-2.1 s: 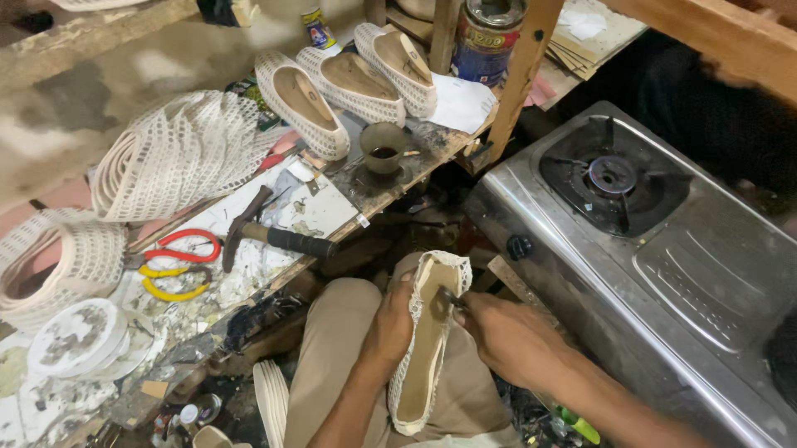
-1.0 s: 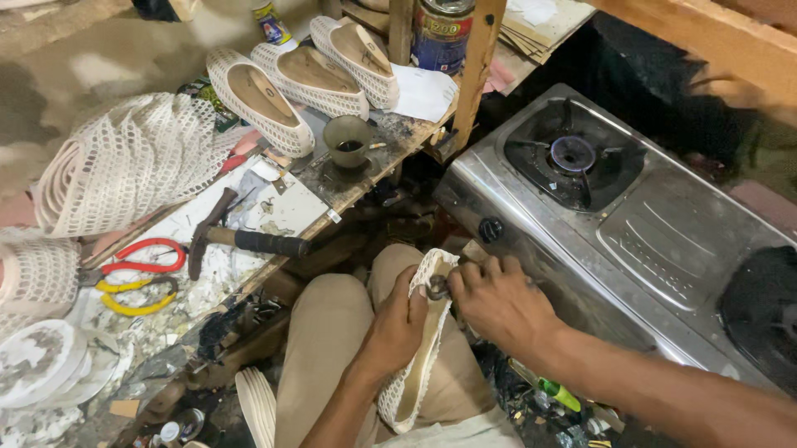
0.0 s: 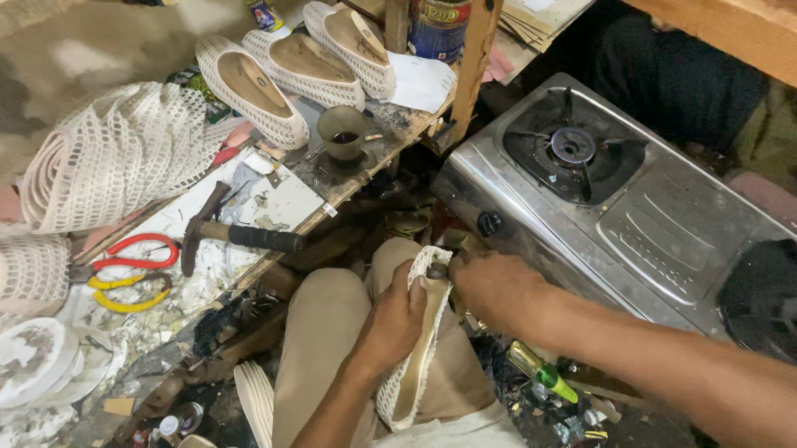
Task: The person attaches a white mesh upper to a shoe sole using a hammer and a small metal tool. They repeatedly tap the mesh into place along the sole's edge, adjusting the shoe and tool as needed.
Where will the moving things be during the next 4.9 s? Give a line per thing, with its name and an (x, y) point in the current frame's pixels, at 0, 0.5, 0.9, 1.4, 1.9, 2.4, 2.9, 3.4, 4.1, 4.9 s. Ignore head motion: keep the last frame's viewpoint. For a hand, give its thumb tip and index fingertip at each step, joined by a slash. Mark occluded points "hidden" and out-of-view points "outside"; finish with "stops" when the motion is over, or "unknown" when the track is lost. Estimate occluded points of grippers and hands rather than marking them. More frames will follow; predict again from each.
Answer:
white mesh shoe: (416, 339) (400, 339) (417, 347) (415, 348) (412, 347) (416, 356) (406, 357) (363, 314) (438, 365) (442, 364)
dark metal pincers: (442, 273) (413, 280) (439, 275) (436, 276) (432, 280) (438, 287) (429, 300) (430, 288) (503, 333) (480, 377)
left hand: (419, 282)/(417, 262) (392, 269)/(416, 275) (420, 293)/(418, 264) (415, 281)/(415, 273) (413, 272)/(411, 273) (419, 279)/(416, 282) (395, 285)/(400, 285) (363, 308)/(347, 271) (461, 375)/(438, 337) (435, 369)/(439, 323)
right hand: (471, 293)/(468, 276) (446, 298)/(442, 280) (470, 311)/(468, 299) (460, 322)/(462, 296) (473, 300)/(466, 282) (478, 317)/(471, 308) (447, 330)/(446, 306) (397, 314)/(395, 306) (468, 346)/(469, 353) (500, 429)/(515, 413)

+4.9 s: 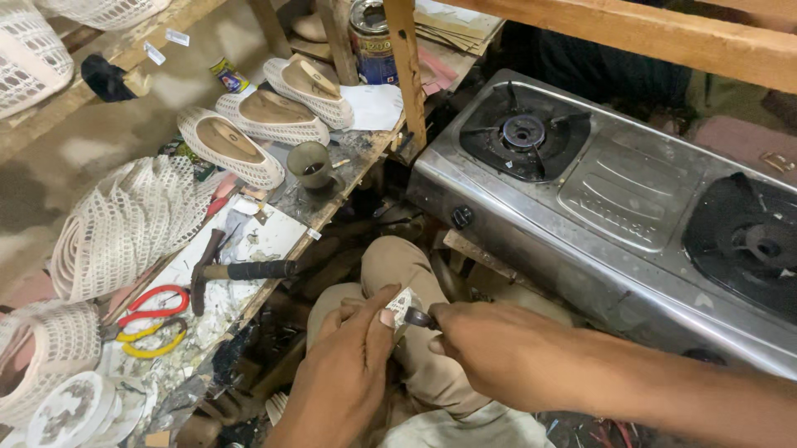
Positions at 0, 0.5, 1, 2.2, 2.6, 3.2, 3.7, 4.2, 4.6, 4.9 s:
white mesh shoe: (395, 317) (368, 308) (383, 293) (377, 304) (399, 298) (385, 306) (381, 311) (388, 306) (384, 319) (351, 325)
dark metal pincers: (423, 320) (387, 298) (405, 283) (389, 278) (421, 286) (408, 303) (397, 307) (407, 311) (399, 347) (347, 363)
left hand: (385, 319)/(391, 289) (363, 289)/(376, 279) (380, 284)/(379, 265) (372, 259)/(384, 264) (397, 288)/(398, 266) (386, 292)/(388, 278) (386, 280)/(394, 284) (390, 298)/(397, 271) (379, 331)/(379, 307) (317, 366)/(308, 331)
right hand: (441, 354)/(457, 345) (416, 318)/(404, 294) (443, 304)/(431, 298) (418, 311)/(410, 281) (424, 313)/(439, 326) (413, 326)/(417, 323) (419, 335)/(406, 301) (410, 333)/(412, 347) (397, 365)/(385, 344) (367, 387)/(362, 355)

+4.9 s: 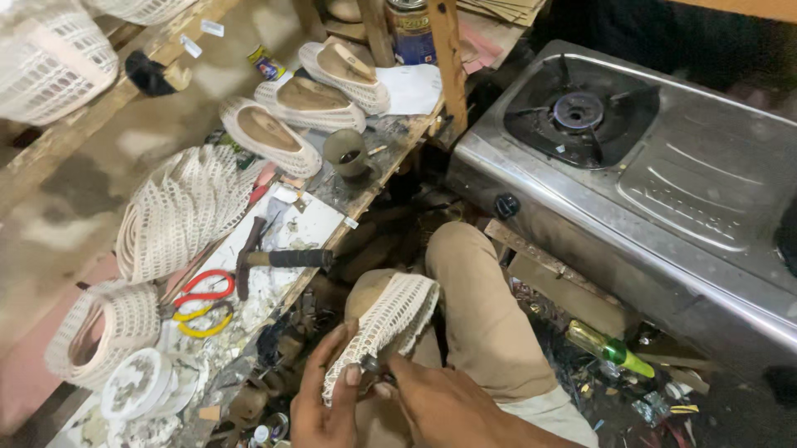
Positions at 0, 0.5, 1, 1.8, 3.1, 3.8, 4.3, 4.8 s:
white mesh shoe: (382, 329) (353, 320) (350, 307) (350, 306) (363, 309) (355, 305) (351, 303) (348, 307)
dark metal pincers: (377, 368) (367, 376) (345, 369) (332, 387) (375, 373) (372, 365) (352, 354) (291, 228)
left hand: (347, 370)/(339, 333) (332, 379)/(316, 353) (317, 364)/(314, 338) (328, 373)/(314, 337) (347, 374)/(329, 343) (337, 357)/(324, 334) (323, 345)/(317, 328) (339, 343)/(337, 322)
right hand: (398, 396)/(393, 360) (363, 401)/(372, 395) (353, 385)/(349, 367) (342, 368)/(333, 360) (369, 393)/(379, 405) (376, 384)/(387, 383) (336, 372)/(336, 376) (296, 244)/(300, 228)

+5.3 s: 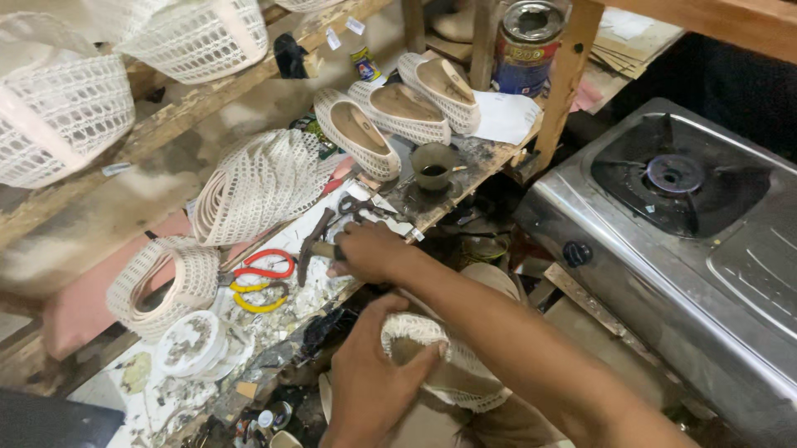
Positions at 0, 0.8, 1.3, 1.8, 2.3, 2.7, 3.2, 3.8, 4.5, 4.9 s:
white mesh shoe: (442, 363) (491, 339) (494, 355) (495, 358) (491, 361) (486, 366) (484, 367) stops
hammer with black grip: (329, 250) (583, 274) (634, 275) (591, 289) (538, 337) (576, 340) (536, 384) (527, 384) (537, 376) (529, 322)
left hand: (430, 352)/(398, 309) (473, 251)/(502, 274) (478, 281)/(488, 287) (475, 282)/(485, 295) (462, 279)/(472, 285) (483, 276)/(484, 286) (471, 269)/(468, 277) (465, 272)/(464, 281) (449, 262)/(493, 281) (466, 265)/(500, 280)
right hand: (336, 266)/(347, 250) (589, 284)/(576, 299) (648, 270)/(622, 274) (610, 284)/(587, 263) (538, 358)/(543, 332) (574, 369)/(586, 335) (530, 396)/(533, 381) (519, 404)/(527, 363) (528, 388)/(529, 365) (522, 334)/(541, 322)

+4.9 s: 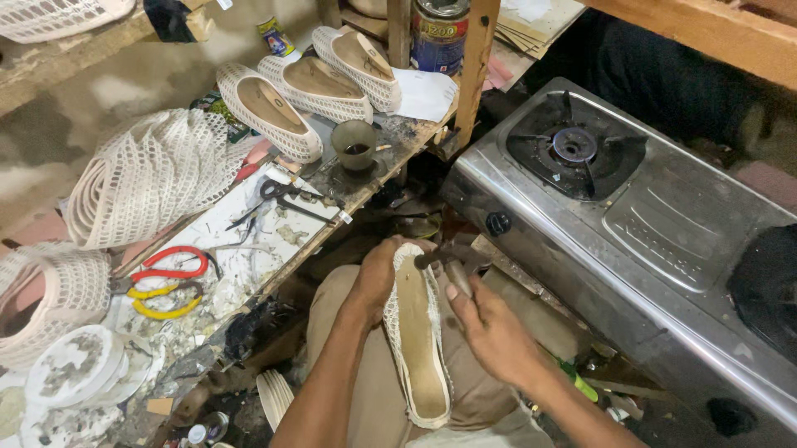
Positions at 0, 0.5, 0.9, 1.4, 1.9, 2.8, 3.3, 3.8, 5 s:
white mesh shoe: (417, 336) (423, 344) (424, 345) (424, 336) (404, 321) (406, 387) (397, 412) (454, 324) (452, 313)
hammer with black grip: (460, 284) (447, 279) (452, 274) (524, 326) (542, 326) hidden hidden hidden hidden
left hand: (398, 237)/(432, 248) (391, 232)/(430, 249) (368, 231)/(420, 243) (412, 266)/(430, 262) (433, 345)/(418, 287) (417, 423)/(412, 343) (305, 354)/(388, 357) (388, 265)/(424, 255) (398, 253)/(410, 231)
right hand: (453, 294)/(470, 282) (450, 284)/(460, 278) (450, 299)/(455, 293) (531, 335)/(502, 336) (530, 347)/(517, 301) (439, 408)/(427, 391) (466, 392)/(461, 354) (478, 392)/(499, 367) (463, 319)/(457, 296)

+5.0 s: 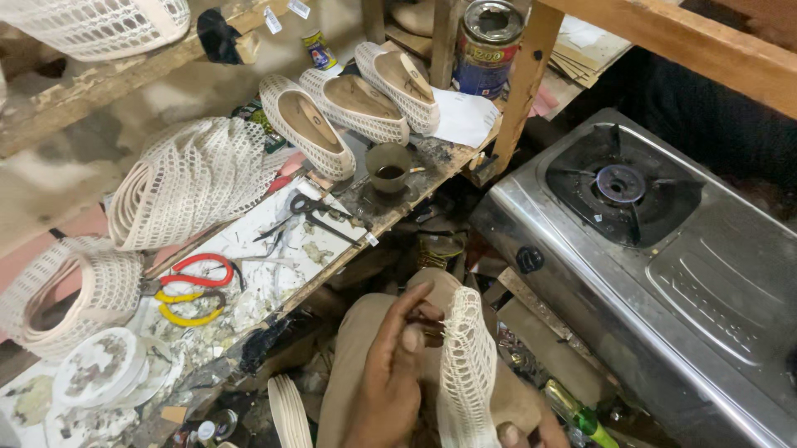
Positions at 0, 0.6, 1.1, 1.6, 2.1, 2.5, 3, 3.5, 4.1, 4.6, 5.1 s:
white mesh shoe: (467, 371) (418, 366) (376, 355) (377, 360) (375, 365) (377, 355) (373, 351) (367, 349) (362, 362) stops
left hand: (413, 324)/(429, 290) (408, 329)/(406, 281) (354, 286)/(391, 274) (374, 302)/(395, 291) (398, 261)/(411, 266) (396, 250)/(416, 257) (383, 243)/(402, 238) (367, 243)/(387, 244) (357, 253)/(383, 255) (348, 248)/(375, 247) (352, 255)/(380, 253)
right hand: (478, 381)/(474, 350) (428, 364)/(416, 339) (401, 305)/(408, 277) (435, 269)/(438, 252) (435, 282)/(419, 257) (443, 286)/(426, 272) (426, 273)/(411, 248) (414, 278)/(410, 263) (395, 278)/(389, 259) (397, 270)/(400, 252) (395, 284)/(380, 261)

